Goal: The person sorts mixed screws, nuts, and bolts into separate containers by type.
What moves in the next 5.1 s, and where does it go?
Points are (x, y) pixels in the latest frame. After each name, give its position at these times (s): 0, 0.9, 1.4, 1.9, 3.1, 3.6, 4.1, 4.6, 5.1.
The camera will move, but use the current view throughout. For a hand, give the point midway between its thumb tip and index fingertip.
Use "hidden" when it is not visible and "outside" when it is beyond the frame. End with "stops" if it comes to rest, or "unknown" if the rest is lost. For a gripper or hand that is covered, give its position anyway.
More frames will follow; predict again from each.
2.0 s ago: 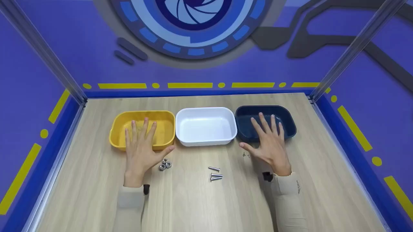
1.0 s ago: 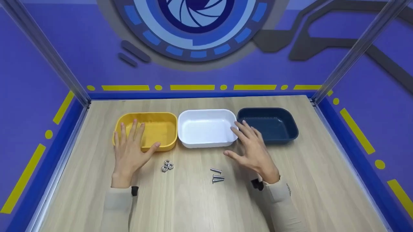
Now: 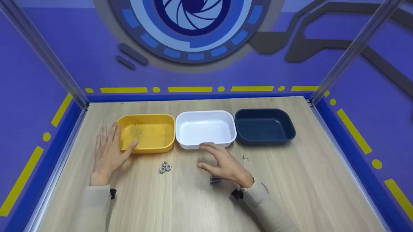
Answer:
silver hex nut: (168, 168) (168, 168) (168, 168) (168, 167) (168, 167) (163, 161) (158, 148) (148, 137) (143, 128)
right hand: (201, 158) (177, 167) (171, 170) (169, 171) (170, 171) (165, 164) (159, 151) (150, 140) (146, 132)

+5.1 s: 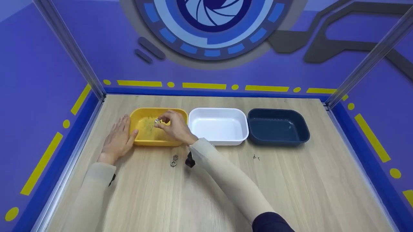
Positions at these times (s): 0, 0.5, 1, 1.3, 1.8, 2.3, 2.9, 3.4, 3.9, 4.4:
silver hex nut: (157, 121) (158, 118) hidden hidden hidden hidden (170, 122) stops
right hand: (159, 125) (161, 121) (161, 116) (163, 115) (168, 118) (170, 132) (173, 148) (177, 156) (179, 159) (178, 159)

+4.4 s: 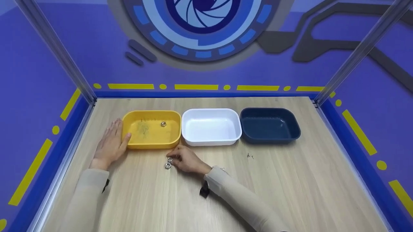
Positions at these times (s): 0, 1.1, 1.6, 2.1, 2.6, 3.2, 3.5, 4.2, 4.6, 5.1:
silver hex nut: (170, 160) (169, 159) (167, 158) (166, 153) (163, 146) (154, 135) (151, 130) (150, 122) (150, 121) (157, 141)
right hand: (173, 161) (171, 160) (169, 160) (168, 157) (165, 149) (155, 138) (153, 133) (152, 125) stops

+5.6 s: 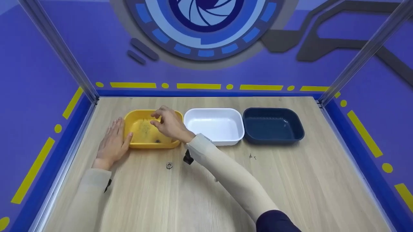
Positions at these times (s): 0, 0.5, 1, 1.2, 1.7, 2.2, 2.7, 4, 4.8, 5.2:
silver hex nut: (169, 166) (169, 166) (169, 166) (169, 166) (169, 166) (169, 166) (169, 165) (166, 163) (159, 150) (156, 143)
right hand: (154, 122) (157, 127) (162, 143) (165, 149) (171, 159) (172, 165) (170, 169) (167, 168) (160, 154) (157, 148)

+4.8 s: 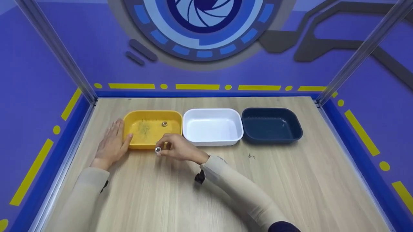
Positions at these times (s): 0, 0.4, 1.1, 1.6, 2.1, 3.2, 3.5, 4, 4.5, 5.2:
silver hex nut: (158, 150) (155, 144) (155, 131) (151, 121) (151, 117) (155, 138) stops
right hand: (159, 155) (156, 149) (155, 135) (152, 126) (152, 121) (157, 120) (158, 122) (167, 123) (185, 128) (211, 139)

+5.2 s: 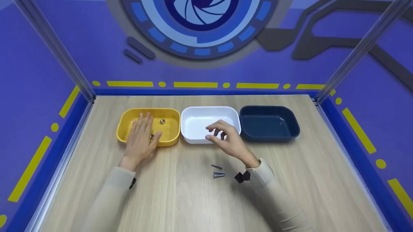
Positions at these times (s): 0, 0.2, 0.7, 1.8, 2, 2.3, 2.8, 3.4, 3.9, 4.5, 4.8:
silver bolt: (217, 166) (217, 166) (217, 166) (216, 166) (217, 166) (217, 166) (217, 165) (217, 162) (215, 150) (211, 136) (209, 128)
left hand: (159, 126) (168, 126) (184, 126) (190, 126) stops
right hand: (208, 136) (213, 141) (220, 151) (222, 169) (221, 169) (221, 169) (222, 169) (221, 166) (219, 155) (216, 141) (213, 133)

